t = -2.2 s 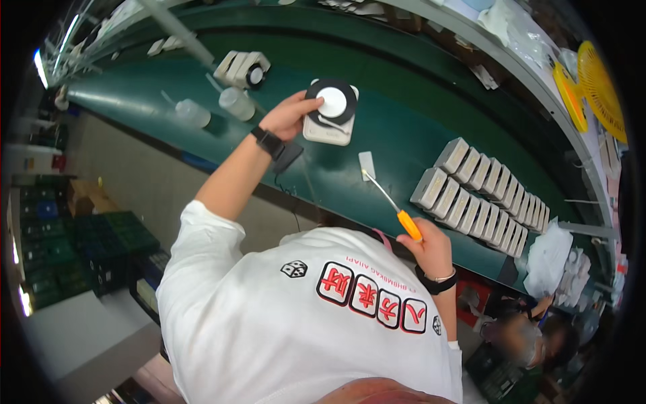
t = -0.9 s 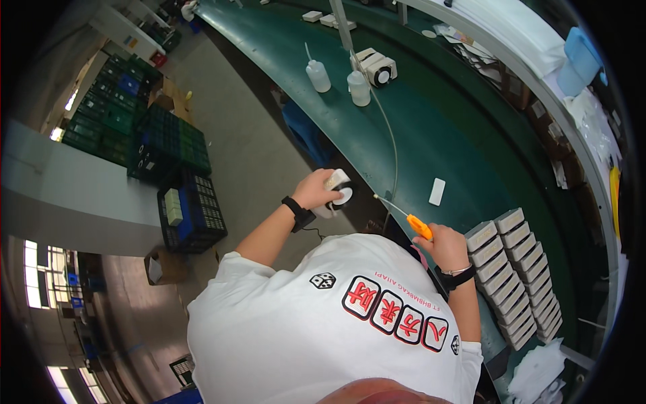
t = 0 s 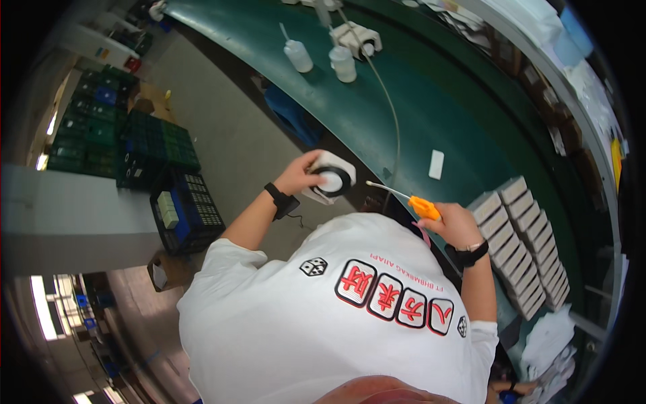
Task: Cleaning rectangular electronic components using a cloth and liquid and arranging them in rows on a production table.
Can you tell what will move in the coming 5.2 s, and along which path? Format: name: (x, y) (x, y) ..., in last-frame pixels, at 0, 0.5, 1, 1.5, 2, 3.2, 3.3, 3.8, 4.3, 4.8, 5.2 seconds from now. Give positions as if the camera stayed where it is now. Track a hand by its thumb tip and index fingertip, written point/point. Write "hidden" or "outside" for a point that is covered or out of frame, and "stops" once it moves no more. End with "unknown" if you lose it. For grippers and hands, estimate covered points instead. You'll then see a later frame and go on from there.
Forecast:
white record-player-style speaker: (331, 178) (318, 161) (339, 147) (378, 156) (394, 137) (523, 270) (527, 280) (531, 322) hidden hidden hidden
orange air blow gun: (424, 208) (410, 207) (417, 219) (458, 286) (456, 288) hidden hidden (466, 282) stops
white record-player-style speaker: hidden hidden hidden (359, 14) (359, 14) (359, 14) (359, 14) (359, 14) (359, 14) (359, 14) (390, 44)
left hand: (328, 181)/(332, 163) (310, 156)/(325, 161) (331, 141)/(347, 148) (379, 130)/(398, 143) (408, 128)/(429, 153) (529, 248)/(526, 244) (532, 256)/(528, 251) (485, 206)/(485, 206) (418, 125)/(417, 125) (395, 38)/(393, 45) (389, 37)/(392, 46)
right hand: (421, 220)/(435, 215) (411, 216)/(425, 215) (413, 232)/(425, 226) (450, 275)/(456, 278) (460, 274)/(459, 276) (488, 287)/(513, 272) (493, 296)/(518, 285) (525, 329)/(527, 332) (517, 321)/(522, 322) (461, 358)/(458, 358) (404, 328)/(399, 328)

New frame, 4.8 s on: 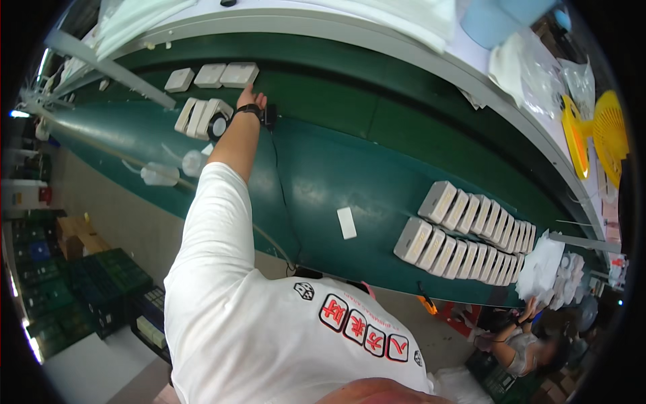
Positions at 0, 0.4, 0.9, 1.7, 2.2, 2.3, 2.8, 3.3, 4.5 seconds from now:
orange air blow gun: (427, 303) (427, 303) (427, 303) (426, 309) (410, 356) (377, 364) (348, 367) (366, 367) (394, 358)
white record-player-style speaker: (239, 74) (258, 75) (276, 73) (335, 142) (289, 278) (281, 286) (254, 301) (265, 317) (293, 271)
left hand: (256, 78)/(258, 84) (252, 72)/(260, 81) (258, 68)/(261, 74) (317, 128)/(329, 128) (266, 263)/(277, 250) (258, 273)/(265, 259) (242, 290)/(237, 277) (254, 306)/(247, 284) (269, 254)/(272, 238)
right hand: (455, 336)/(452, 337) (390, 342)/(386, 344) (386, 332)/(385, 328) (411, 300)/(411, 299) (413, 319)/(413, 314) (383, 323)/(388, 315) (354, 328)/(364, 314) (367, 325)/(377, 308) (374, 321)/(379, 308)

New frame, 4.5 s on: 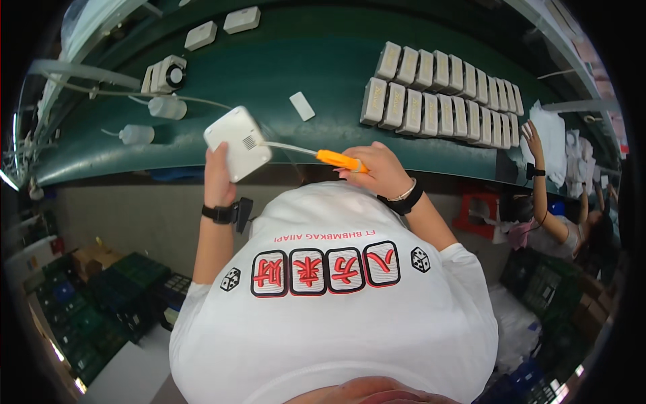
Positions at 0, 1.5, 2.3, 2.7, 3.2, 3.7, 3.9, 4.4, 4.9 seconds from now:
orange air blow gun: (340, 161) (405, 170) (390, 173) (383, 155) (368, 150) (360, 160) (364, 158) (367, 144) (349, 162)
white record-player-style speaker: (238, 143) (369, 59) stops
white record-player-style speaker: (242, 20) (242, 20) (278, 7) (205, 52) (182, 75) stops
white record-player-style speaker: (201, 35) (201, 35) (201, 35) (201, 35) (201, 35) (266, 5) (266, 3) (203, 77) (211, 175)
left hand: (219, 143)/(224, 135) (361, 72)/(364, 82) (285, 22)/(291, 28) (205, 72)/(216, 67) (195, 92)/(204, 84) (290, 21)/(293, 29) (290, 17)/(294, 23) (239, 96)/(244, 91) (230, 162)/(223, 154)
right hand: (347, 177)/(348, 163) (394, 177)/(399, 173) (377, 180)/(384, 174) (374, 162)/(382, 154) (362, 159)/(371, 154) (350, 168)/(360, 160) (353, 168)/(363, 159) (368, 160)/(379, 147) (360, 177)/(376, 165)

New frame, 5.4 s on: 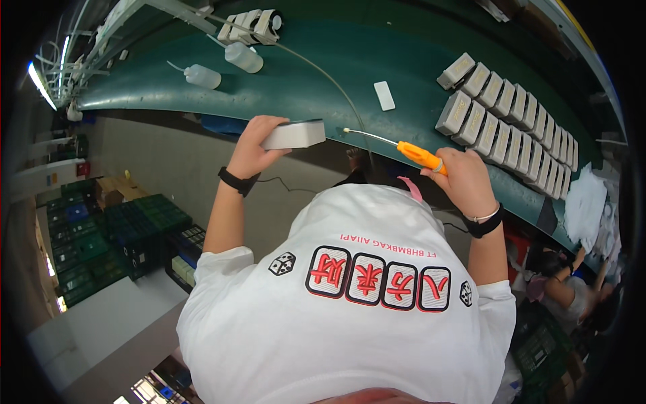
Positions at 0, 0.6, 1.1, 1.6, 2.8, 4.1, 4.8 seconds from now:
orange air blow gun: (420, 157) (401, 153) (389, 167) (409, 171) (483, 226) (464, 225) (416, 176)
white record-player-style speaker: (295, 134) (275, 138) (278, 142) (308, 127) (442, 104) (435, 102) (435, 102)
left hand: (285, 148)/(286, 120) (270, 147)/(294, 140) (266, 146)/(283, 140) (285, 128)/(297, 128) (418, 104)/(426, 109) (345, 111)/(340, 104) (284, 88)/(272, 83)
right hand: (425, 177)/(439, 161) (410, 176)/(422, 157) (402, 181)/(412, 165) (413, 187)/(423, 172) (449, 228)/(457, 229) (442, 209)/(449, 208) (405, 172)/(409, 171)

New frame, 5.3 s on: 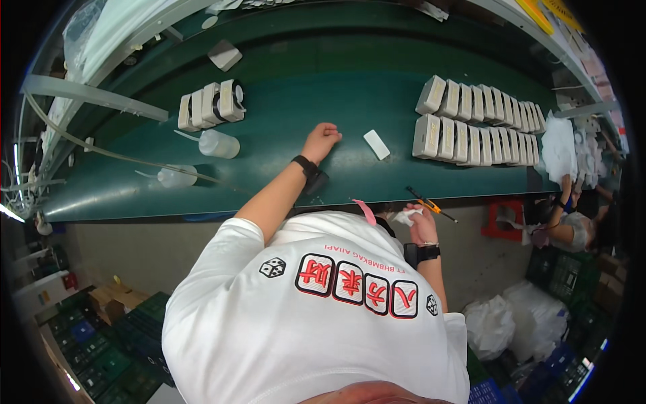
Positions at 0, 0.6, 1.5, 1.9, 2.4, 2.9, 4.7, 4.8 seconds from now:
white record-player-style speaker: (225, 55) (225, 55) (225, 55) (225, 55) (225, 55) (225, 55) (312, 135) (301, 149)
translucent squeeze bottle: (219, 144) (218, 143) (280, 178) (289, 177) (268, 161) (194, 167) stops
small white cloth: (406, 216) (399, 149) (364, 131) (362, 132) (359, 137) (373, 143) (376, 114) (326, 120)
left hand: (342, 138)/(337, 130) (237, 138)/(210, 157) (291, 196)/(295, 165) (299, 193)/(302, 162) (285, 177)/(272, 148) (216, 163)/(192, 175) (281, 132)/(307, 127) (269, 142)/(299, 133)
right hand: (410, 211)/(412, 210) (407, 155)/(408, 146) (375, 124)/(369, 115) (365, 126)/(363, 123) (364, 130)/(361, 126) (384, 139)/(379, 136) (385, 125)/(387, 108) (338, 138)/(334, 116)

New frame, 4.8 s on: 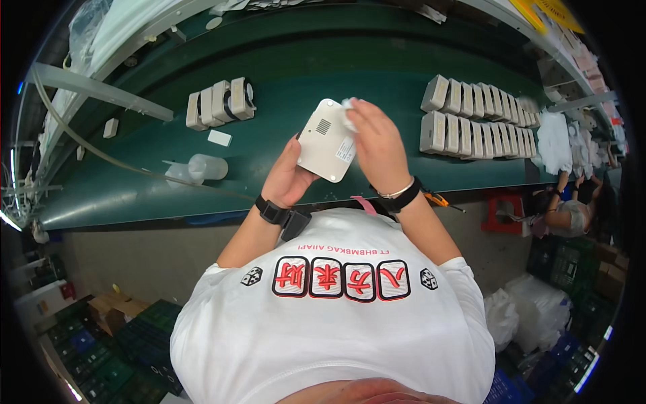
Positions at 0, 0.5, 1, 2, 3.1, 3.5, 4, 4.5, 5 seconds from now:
white record-player-style speaker: (327, 140) (304, 144) (292, 140) (293, 150) (293, 122) (283, 137) (297, 147) (301, 157) (303, 159)
small white cloth: (348, 113) (309, 153) (328, 164) (308, 129) (341, 123) (356, 121) (308, 123) (303, 133) (299, 142)
left hand: (292, 135)/(317, 128) (259, 145)/(297, 131) (271, 148)/(282, 132) (306, 175)/(285, 134) (287, 130)/(303, 118) (268, 136)/(294, 132) (280, 141)/(304, 144) (289, 148)/(308, 151) (291, 151)/(311, 157)
right hand: (359, 131)/(357, 109) (315, 196)/(303, 158) (338, 176)/(327, 160) (320, 148)/(311, 122) (328, 136)/(330, 117) (358, 121)/(355, 110) (314, 152)/(298, 135) unknown

